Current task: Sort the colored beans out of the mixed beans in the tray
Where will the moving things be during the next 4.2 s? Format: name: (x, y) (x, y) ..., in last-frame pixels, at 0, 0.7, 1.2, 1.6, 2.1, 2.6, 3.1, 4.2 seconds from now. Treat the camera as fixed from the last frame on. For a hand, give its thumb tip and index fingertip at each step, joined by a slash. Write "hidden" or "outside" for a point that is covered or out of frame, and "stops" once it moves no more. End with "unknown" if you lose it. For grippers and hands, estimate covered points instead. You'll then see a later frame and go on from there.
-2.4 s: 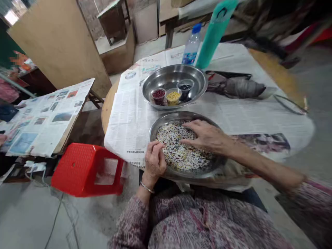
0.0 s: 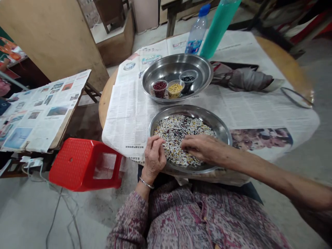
left hand: (160, 145)/(167, 143) (162, 145)/(168, 143) (174, 134)/(175, 122) (179, 145)/(184, 141) (191, 142)/(195, 141) (182, 144)/(174, 124) (184, 142)/(190, 143) (178, 146)/(184, 148)
right hand: (186, 149)/(184, 155) (188, 135)/(189, 129) (184, 132)/(180, 127) (191, 143)/(185, 146) (203, 138)/(195, 138) (204, 138)/(202, 141) (210, 137)/(209, 140) (209, 137)/(208, 141)

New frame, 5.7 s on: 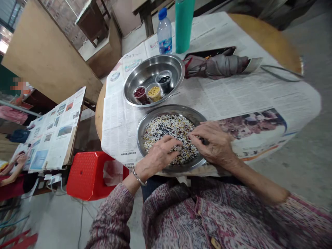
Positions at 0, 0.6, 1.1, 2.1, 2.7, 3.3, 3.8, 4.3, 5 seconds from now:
left hand: (177, 151)/(182, 147) (154, 138)/(159, 138) (164, 138)/(163, 128) (161, 147)/(166, 148) (172, 141)/(174, 135) (184, 134)/(191, 125) (168, 136)/(165, 133) (171, 132)/(176, 133) (179, 143)/(184, 137)

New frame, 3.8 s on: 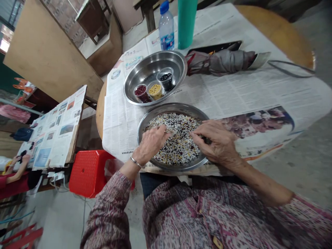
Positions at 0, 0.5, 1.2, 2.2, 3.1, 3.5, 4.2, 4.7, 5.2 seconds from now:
left hand: (169, 134)/(166, 131) (172, 131)/(178, 132) (180, 141)/(185, 136) (168, 129)/(169, 123) (190, 140)/(196, 133) (165, 136)/(164, 137) (179, 135)/(185, 131) (185, 144)/(192, 138) (166, 141)/(160, 128)

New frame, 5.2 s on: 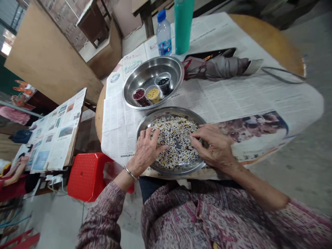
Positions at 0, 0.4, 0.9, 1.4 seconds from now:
left hand: (165, 144)/(159, 131) (182, 144)/(186, 147) (170, 129)/(171, 128) (196, 138)/(189, 119)
right hand: (192, 137)/(190, 141) (192, 137)/(191, 141) (192, 137)/(189, 139) (203, 136)/(197, 136)

